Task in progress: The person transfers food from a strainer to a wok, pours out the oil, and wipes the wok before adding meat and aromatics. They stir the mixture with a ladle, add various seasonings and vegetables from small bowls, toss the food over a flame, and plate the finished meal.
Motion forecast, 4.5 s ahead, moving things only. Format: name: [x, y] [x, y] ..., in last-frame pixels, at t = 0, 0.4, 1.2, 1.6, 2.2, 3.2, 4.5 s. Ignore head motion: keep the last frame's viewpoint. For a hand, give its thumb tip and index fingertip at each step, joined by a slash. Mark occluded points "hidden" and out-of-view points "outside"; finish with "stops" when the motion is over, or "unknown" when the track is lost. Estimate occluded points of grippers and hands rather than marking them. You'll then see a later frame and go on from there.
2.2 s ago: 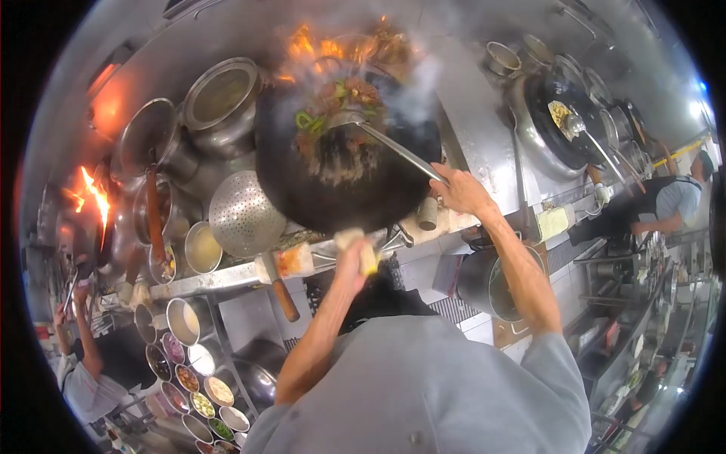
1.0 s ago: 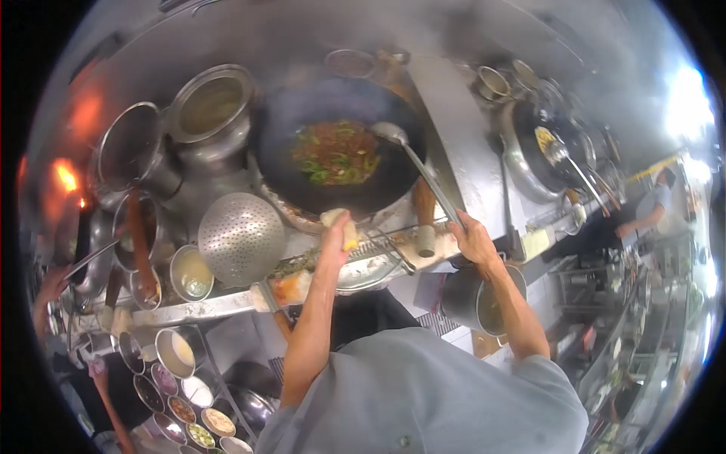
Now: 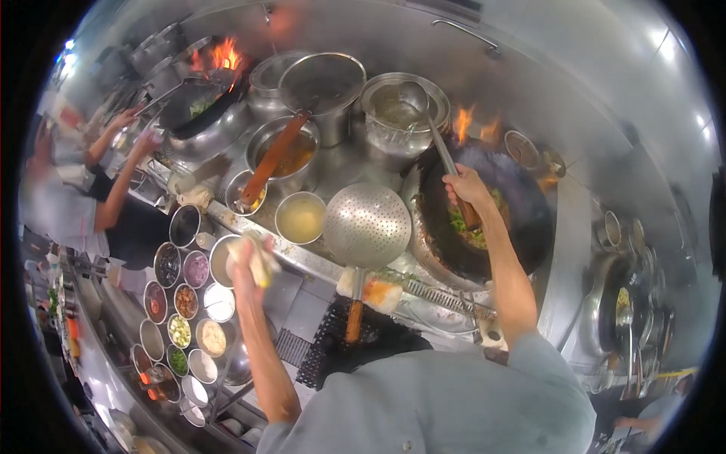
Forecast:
large black wok: [485, 212] [485, 212] [485, 212] [485, 212] [485, 212] [485, 212] [486, 229]
long metal ladle with wooden handle: [441, 145] [357, 256] [264, 303] [263, 304] [262, 302] [520, 268] [535, 286]
folded yellowish cloth: [254, 260] [247, 330] [232, 304] [234, 305] [236, 305] [456, 305] [474, 292]
left hand: [249, 225]/[257, 216] [241, 301]/[240, 295] [210, 278]/[215, 279] [214, 278]/[219, 280] [217, 280]/[219, 282] [462, 277]/[473, 290] [489, 274]/[489, 274]
right hand: [442, 170]/[441, 166] [382, 309]/[383, 306] [279, 326]/[283, 313] [286, 335]/[287, 314] [277, 329]/[282, 316] [517, 306]/[526, 290] [546, 326]/[549, 310]

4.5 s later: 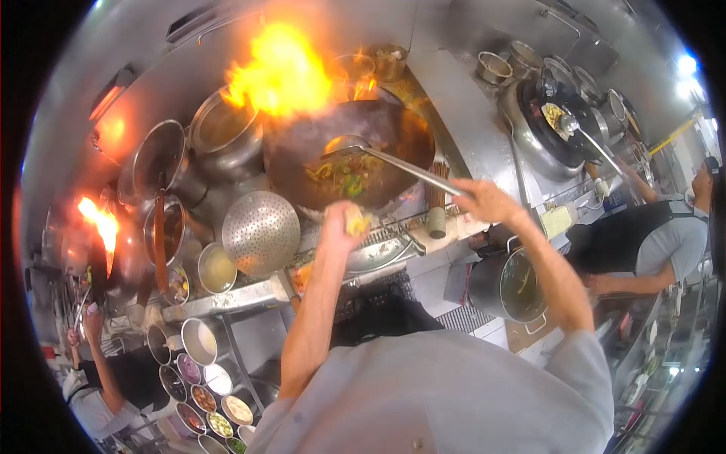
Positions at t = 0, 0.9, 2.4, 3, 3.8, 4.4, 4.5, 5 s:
large black wok: [349, 157] [364, 171] [347, 140] [352, 154] [357, 164] [357, 154] [362, 164] [376, 163]
long metal ladle with wooden handle: [411, 169] [423, 195] [393, 166] [414, 176] [403, 160] [409, 168] [413, 171] [427, 191]
folded yellowish cloth: [353, 220] [364, 248] [349, 209] [356, 222] [369, 252] [362, 235] [365, 259] [371, 273]
left hand: [352, 195]/[354, 195] [363, 223]/[364, 223] [363, 181]/[361, 181] [359, 205]/[361, 206] [374, 227]/[373, 224] [368, 218]/[368, 215] [368, 229]/[367, 224] [378, 252]/[376, 244]
right hand: [454, 195]/[448, 178] [473, 206]/[463, 189] [424, 183]/[424, 168] [457, 190]/[452, 177] [438, 185]/[439, 170] [448, 193]/[444, 174] [448, 204]/[448, 179] [435, 225]/[429, 226]

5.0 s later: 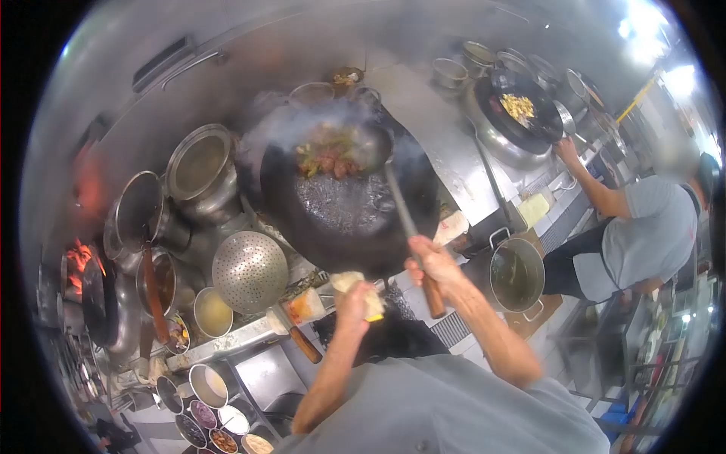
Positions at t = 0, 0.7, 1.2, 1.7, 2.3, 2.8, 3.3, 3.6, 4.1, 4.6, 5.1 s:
large black wok: [348, 187] [378, 230] [374, 232] [381, 237] [458, 337] outside outside outside outside outside outside
long metal ladle with wooden handle: [400, 207] [412, 290] [412, 290] [416, 289] [444, 408] outside hidden outside hidden outside outside
folded yellowish cloth: [361, 294] [359, 338] [358, 337] [359, 339] [357, 368] outside outside outside [389, 452] outside outside
left hand: [364, 273]/[360, 266] [363, 318]/[367, 318] [365, 320]/[366, 316] [369, 323]/[368, 317] [374, 371]/[377, 372] outside outside outside outside/[397, 451] outside outside
right hand: [413, 238]/[408, 240] [414, 295]/[412, 290] [410, 271]/[415, 260] [424, 329]/[410, 318] [417, 442]/[412, 427] outside outside outside outside outside outside

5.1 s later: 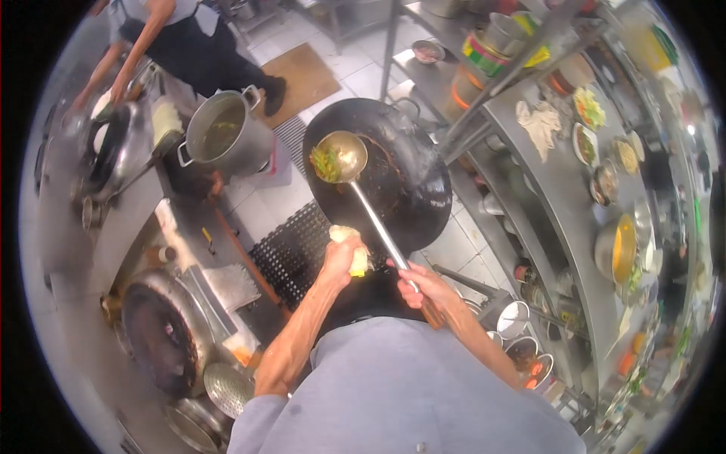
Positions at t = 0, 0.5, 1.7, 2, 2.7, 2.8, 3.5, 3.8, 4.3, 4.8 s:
large black wok: [377, 176] [357, 197] [375, 171] [371, 198] [365, 170] [365, 173] [370, 176] [367, 172] [348, 174] [271, 178]
long metal ladle with wooden handle: [379, 225] [403, 207] [370, 218] [397, 215] [627, 191] [620, 200] [611, 188] [613, 190] [613, 184] [452, 128]
folded yellowish cloth: [353, 250] [329, 278] [353, 232] [329, 251] [375, 209] [381, 215] [389, 203] [381, 203] [344, 212] [228, 289]
left hand: [362, 236]/[363, 233] [337, 262]/[340, 260] [361, 217]/[355, 210] [340, 232]/[342, 228] [380, 186]/[380, 186] [388, 187]/[389, 188] [394, 187]/[393, 187] [386, 181]/[385, 183] [351, 197]/[348, 196] [226, 274]/[230, 270]
right hand: [401, 268]/[393, 264] [412, 240]/[413, 243] [390, 265]/[377, 261] [434, 287]/[407, 279] [621, 219]/[615, 214] [614, 224]/[612, 220] [605, 222]/[612, 215] [607, 224]/[614, 215] [605, 212]/[614, 203] [452, 234]/[452, 204]

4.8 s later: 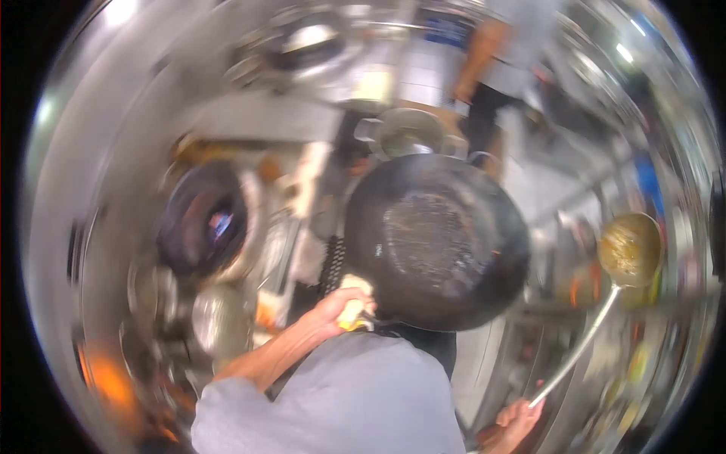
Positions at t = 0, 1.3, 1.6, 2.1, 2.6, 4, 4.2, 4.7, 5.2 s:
large black wok: [436, 242] [209, 216] stops
long metal ladle with wooden handle: [581, 346] [153, 231] [192, 177] [171, 187] [142, 268] [208, 253] [212, 262] [209, 245] [212, 238]
folded yellowish cloth: [355, 303] [226, 242] [271, 311] [242, 297] [251, 351] [213, 286] [220, 292] [208, 253] [217, 268]
bamboo wok brush: hidden [283, 175] [283, 175] [283, 175] [283, 175] [328, 137] [267, 125] [234, 106] [217, 224]
left hand: [368, 294]/[371, 293] [209, 228]/[219, 225] [253, 293]/[254, 285] [234, 284]/[223, 286] [235, 361]/[235, 359] [200, 280]/[210, 267] [207, 292]/[218, 276] [194, 255]/[206, 249] [205, 268]/[213, 252]
right hand: [523, 402]/[536, 383] [150, 226]/[150, 234] [192, 182]/[195, 179] [188, 179]/[185, 183] [140, 271]/[143, 271] [298, 149]/[306, 123] [253, 135]/[252, 113] [222, 109]/[222, 97] [203, 190]/[193, 195]

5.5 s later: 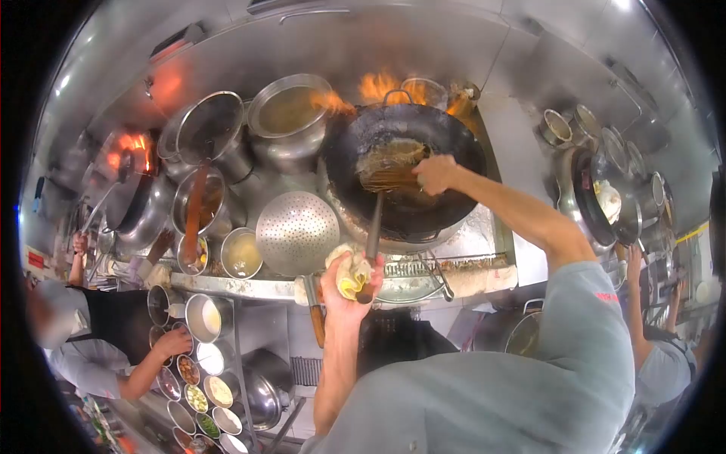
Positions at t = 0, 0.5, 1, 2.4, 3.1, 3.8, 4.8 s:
long metal ladle with wooden handle: [374, 229] [336, 222] [325, 228] [262, 273] stops
folded yellowish cloth: [351, 272] [344, 285] [307, 293] [273, 343] [299, 346] [326, 341] [407, 239]
bamboo wok brush: [397, 179] [431, 149] [405, 166] [433, 191] [417, 158] [431, 159] [376, 180]
left hand: [343, 252]/[364, 250] [343, 282]/[339, 260] [315, 288]/[313, 266] [264, 332]/[271, 307] [297, 336]/[294, 317] [324, 326]/[329, 323] [414, 219]/[411, 221]
right hand: [429, 180]/[412, 166] [447, 173]/[447, 151] [426, 176]/[420, 158] [421, 205]/[421, 192] [414, 182]/[414, 172] [428, 177]/[428, 163] [394, 187]/[395, 165]

